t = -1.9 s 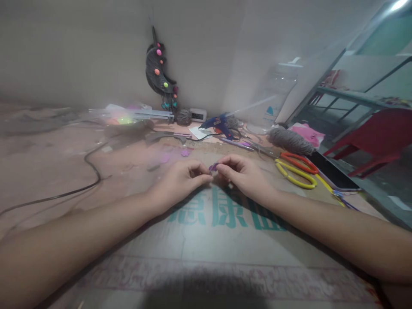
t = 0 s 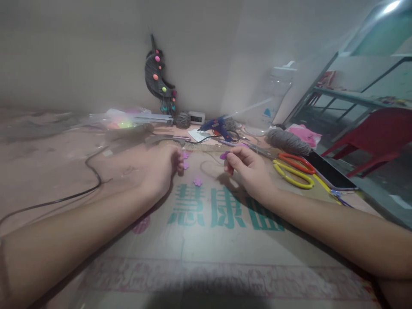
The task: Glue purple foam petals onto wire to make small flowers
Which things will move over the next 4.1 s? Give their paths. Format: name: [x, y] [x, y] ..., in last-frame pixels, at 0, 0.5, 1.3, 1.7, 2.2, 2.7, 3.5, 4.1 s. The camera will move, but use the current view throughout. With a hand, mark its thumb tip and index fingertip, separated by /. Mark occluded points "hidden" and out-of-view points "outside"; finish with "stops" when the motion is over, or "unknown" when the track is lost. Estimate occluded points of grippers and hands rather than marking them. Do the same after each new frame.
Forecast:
purple foam flower on a thin stem: [224, 156] [213, 168] [213, 169] [210, 173] [213, 170] [213, 170] [212, 168] [211, 167]
left hand: [180, 154]/[180, 158] [205, 165]/[213, 158] [210, 177]/[204, 181] [215, 182]/[209, 183] [209, 171]/[207, 177] [211, 174]/[210, 182] [212, 172]/[207, 182] [209, 167]/[205, 176]
right hand: [225, 154]/[226, 160] [216, 168]/[216, 171] [216, 168]/[215, 172] [213, 171]/[213, 174] [214, 169]/[216, 172] [214, 170]/[217, 175] [214, 168]/[216, 174] [214, 164]/[216, 176]

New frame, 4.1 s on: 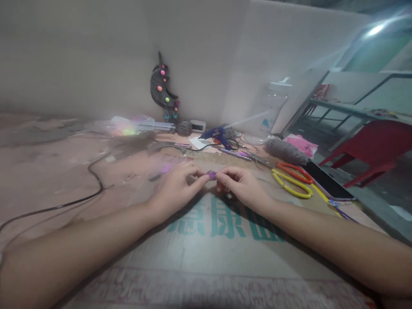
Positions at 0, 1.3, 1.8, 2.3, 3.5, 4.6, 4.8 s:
purple foam flower on a thin stem: [212, 175] [204, 168] [204, 169] [202, 168] [201, 168] [205, 170] [205, 171]
blue hot glue gun: [216, 134] [226, 123] [250, 156] [243, 171] [240, 172] [248, 127] [230, 121]
left hand: [210, 176]/[206, 184] [201, 167]/[198, 176] [201, 169]/[196, 179] [200, 169]/[196, 178] [201, 168]/[197, 177] [203, 171]/[199, 179] [203, 171]/[199, 179]
right hand: [215, 173]/[216, 184] [224, 133]/[225, 138] [239, 164]/[239, 166] [234, 177]/[236, 182] [232, 179]/[238, 184] [241, 132]/[238, 140] [227, 127]/[230, 132]

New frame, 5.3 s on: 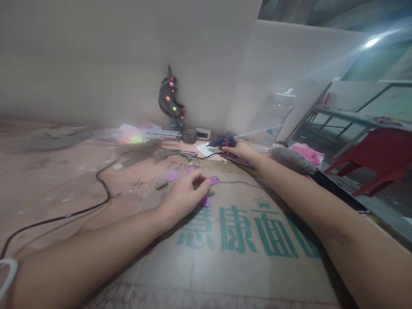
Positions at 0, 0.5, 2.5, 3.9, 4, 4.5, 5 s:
left hand: [212, 180]/[207, 187] [214, 182]/[208, 189] [210, 182]/[214, 175] [216, 188]/[212, 195] [215, 189]/[211, 196] [217, 190]/[212, 197] [215, 185]/[212, 198]
right hand: [222, 149]/[225, 147] [228, 144]/[227, 146] [220, 186]/[221, 189] [223, 179]/[221, 186] [224, 179]/[222, 184] [221, 185]/[221, 189] [222, 182]/[225, 185]

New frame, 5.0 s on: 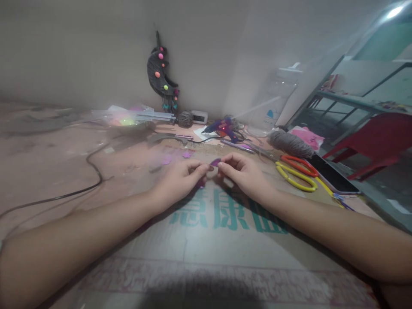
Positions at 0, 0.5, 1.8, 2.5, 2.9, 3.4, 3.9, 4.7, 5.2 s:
left hand: [210, 167]/[206, 180] [213, 173]/[211, 178] [209, 168]/[206, 174] [210, 171]/[208, 174] [209, 171]/[211, 170] [212, 172]/[209, 174] [211, 170]/[211, 172] [200, 156]/[196, 173] [212, 163]/[211, 174]

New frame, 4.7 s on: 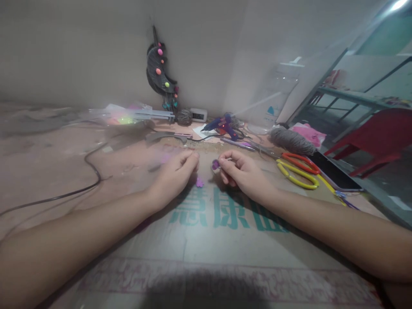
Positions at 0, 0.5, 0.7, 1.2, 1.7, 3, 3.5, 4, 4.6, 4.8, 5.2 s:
small thread snips: [183, 136] [183, 136] [183, 136] [183, 136] [183, 136] [183, 136] [183, 136] [183, 136] [197, 112] [226, 142] [228, 163]
left hand: [199, 154]/[196, 172] [212, 162]/[210, 172] [215, 170]/[211, 177] [212, 167]/[208, 171] [213, 166]/[213, 168] [210, 166]/[206, 173] [212, 170]/[210, 177] [209, 171]/[210, 177] [210, 170]/[210, 176] [210, 169]/[210, 175] [210, 171]/[209, 179]
right hand: [217, 157]/[221, 164] [215, 163]/[219, 169] [217, 159]/[220, 167] [214, 166]/[217, 169] [212, 171]/[214, 172] [222, 153]/[218, 156] [237, 148]/[234, 146] [186, 135]/[183, 129] [210, 125]/[200, 118] [239, 145]/[225, 146] [235, 168]/[225, 153]

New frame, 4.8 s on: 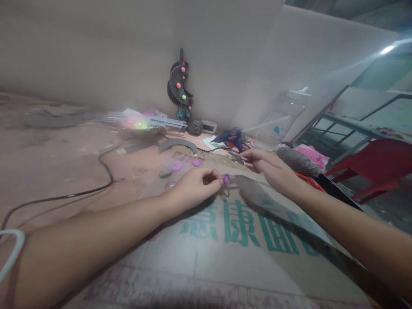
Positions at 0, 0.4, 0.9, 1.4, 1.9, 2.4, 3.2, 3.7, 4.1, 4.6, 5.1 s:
purple foam flower on a thin stem: [227, 179] [226, 183] [227, 185] [228, 187] [229, 188] [228, 183] [232, 191] [229, 192] stops
small thread snips: [238, 156] [240, 177] [237, 182] [237, 185] [237, 185] [247, 170] [242, 176] stops
left hand: [223, 182]/[221, 187] [222, 184]/[220, 191] [223, 186]/[221, 192] [226, 188]/[222, 194] [228, 188]/[222, 195] [225, 186]/[222, 192] [230, 191]/[227, 190] [228, 192]/[225, 194] stops
right hand: [251, 161]/[237, 161] [247, 183]/[236, 167] [243, 187]/[234, 175] [244, 188]/[236, 178] [244, 188]/[236, 179] [249, 172]/[242, 164] [234, 191]/[234, 196] [232, 193]/[232, 198] [229, 196]/[231, 197] [233, 191]/[232, 200] [230, 195]/[230, 198]

